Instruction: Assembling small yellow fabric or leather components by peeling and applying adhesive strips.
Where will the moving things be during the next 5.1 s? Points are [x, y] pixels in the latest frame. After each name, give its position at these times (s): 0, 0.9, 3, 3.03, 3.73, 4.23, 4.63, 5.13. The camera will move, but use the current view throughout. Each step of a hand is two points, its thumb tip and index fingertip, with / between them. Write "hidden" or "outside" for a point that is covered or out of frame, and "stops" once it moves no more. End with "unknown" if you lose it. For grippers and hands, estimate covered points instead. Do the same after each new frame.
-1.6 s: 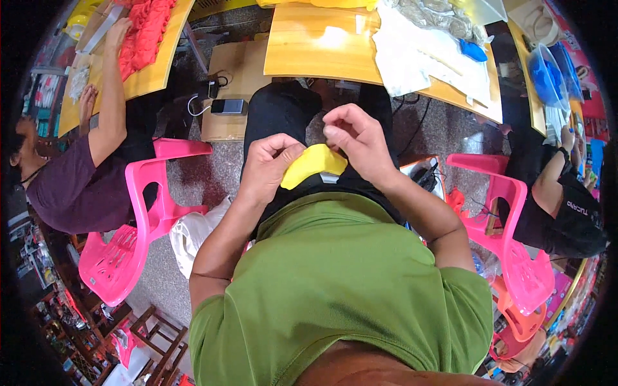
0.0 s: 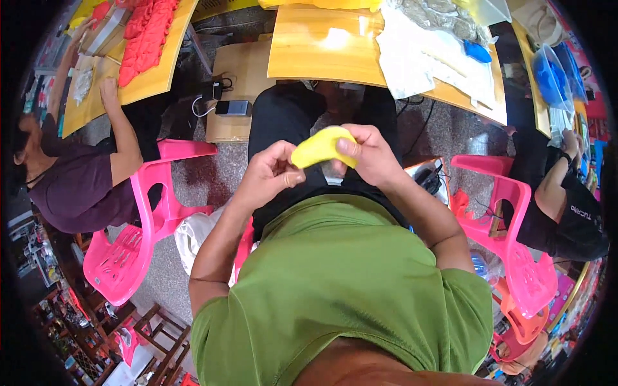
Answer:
left hand: [303, 174]/[303, 163] [315, 169]/[308, 150] [311, 154]/[315, 148] [313, 155]/[315, 145] [324, 172]/[316, 154] [324, 158]/[319, 151] [324, 139]/[311, 115] [322, 128]/[323, 140]
right hand: [338, 142]/[325, 148] [330, 146]/[328, 170] [333, 163]/[336, 149] [333, 163]/[336, 149] [338, 166]/[341, 152] [333, 152]/[336, 150] [336, 138]/[341, 140] [359, 99]/[346, 111]

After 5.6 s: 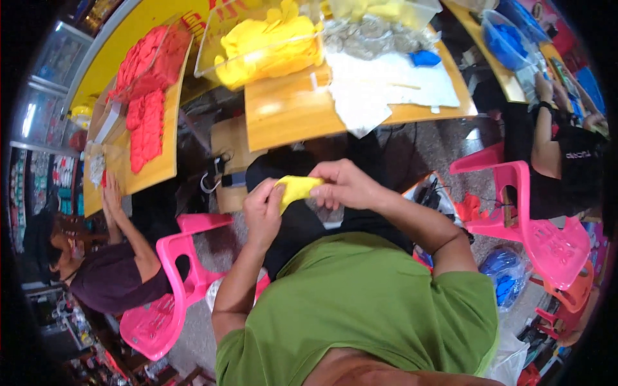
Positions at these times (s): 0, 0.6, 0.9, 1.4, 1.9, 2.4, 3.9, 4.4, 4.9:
yellow fabric pouch: [297, 187] [305, 185] [310, 177] outside hidden hidden hidden hidden hidden
left hand: [282, 186]/[282, 188] [298, 189]/[297, 186] [305, 180]/[301, 182] [270, 116]/[258, 102] [278, 118]/[263, 107] [281, 117]/[267, 106] [283, 117]/[269, 105] [283, 116]/[269, 103] [255, 118]/[247, 114]
right hand: [310, 192]/[309, 191] [313, 193]/[313, 192] [315, 186]/[314, 178] outside [274, 19]/[273, 16] [267, 29]/[266, 26] [270, 28]/[265, 26] [263, 15]/[264, 15] [258, 54]/[263, 50]

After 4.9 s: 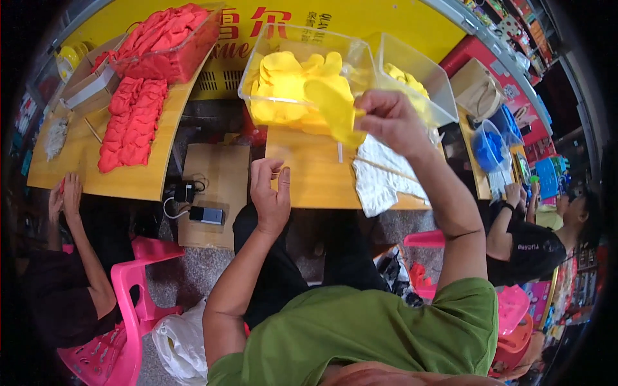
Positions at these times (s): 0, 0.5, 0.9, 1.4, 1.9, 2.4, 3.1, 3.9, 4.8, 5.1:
yellow fabric pouch: [335, 111] [314, 235] [321, 253] [310, 258] [307, 250] [303, 243] [298, 255] [310, 255] [302, 263] [302, 261]
left hand: [293, 172]/[285, 165] [315, 242]/[309, 244] [312, 250]/[319, 233] [309, 248]/[310, 237] [309, 243]/[305, 231] [303, 244]/[301, 244] [297, 258]/[298, 264] [296, 269]/[300, 280] [294, 260]/[293, 260] [288, 260]/[289, 257]
right hand: [351, 121]/[357, 120] [321, 244]/[321, 243] [326, 272]/[329, 268] [318, 298]/[328, 292] [318, 270]/[327, 269] [314, 241]/[321, 242] [310, 258]/[319, 257] [322, 249]/[320, 249] [310, 266]/[315, 258] [312, 268]/[317, 265]

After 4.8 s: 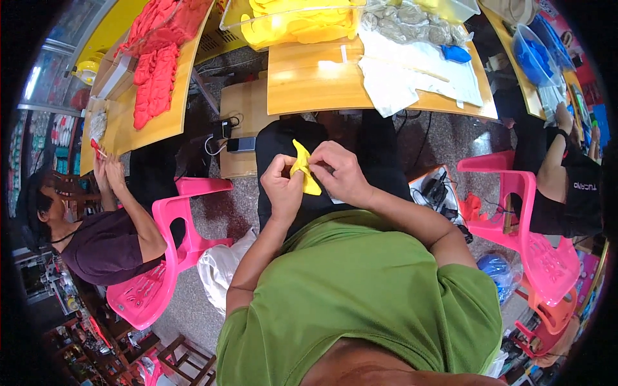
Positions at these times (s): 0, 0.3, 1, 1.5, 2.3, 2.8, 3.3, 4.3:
yellow fabric pouch: [304, 168] [303, 166] [304, 166] [306, 161] [322, 147] [318, 162] [321, 179] [319, 176]
left hand: [298, 166]/[296, 166] [294, 167]/[292, 163] [309, 161]/[312, 145] [306, 162]/[305, 155] [302, 160]/[304, 149] [294, 176]/[293, 182] [314, 181]/[310, 179] [316, 181]/[312, 162]
right hand: [311, 170]/[314, 160] [312, 172]/[315, 167] [314, 180]/[317, 174] [316, 158]/[321, 156] [322, 147]/[330, 151] [340, 155]/[350, 160] [338, 177]/[346, 171] [330, 174]/[334, 169]

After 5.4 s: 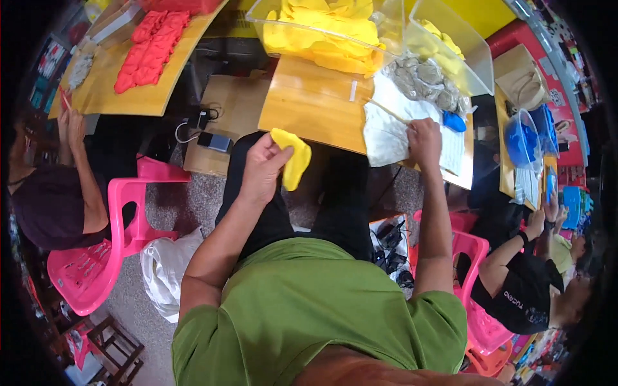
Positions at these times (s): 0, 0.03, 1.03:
thin wooden stick: [400, 120] [400, 119] [328, 176]
left hand: [292, 149]/[292, 136] [289, 147]/[289, 135] [291, 155]/[298, 149]
right hand: [408, 129]/[413, 127] [408, 128]/[412, 126] [340, 186]/[338, 182]

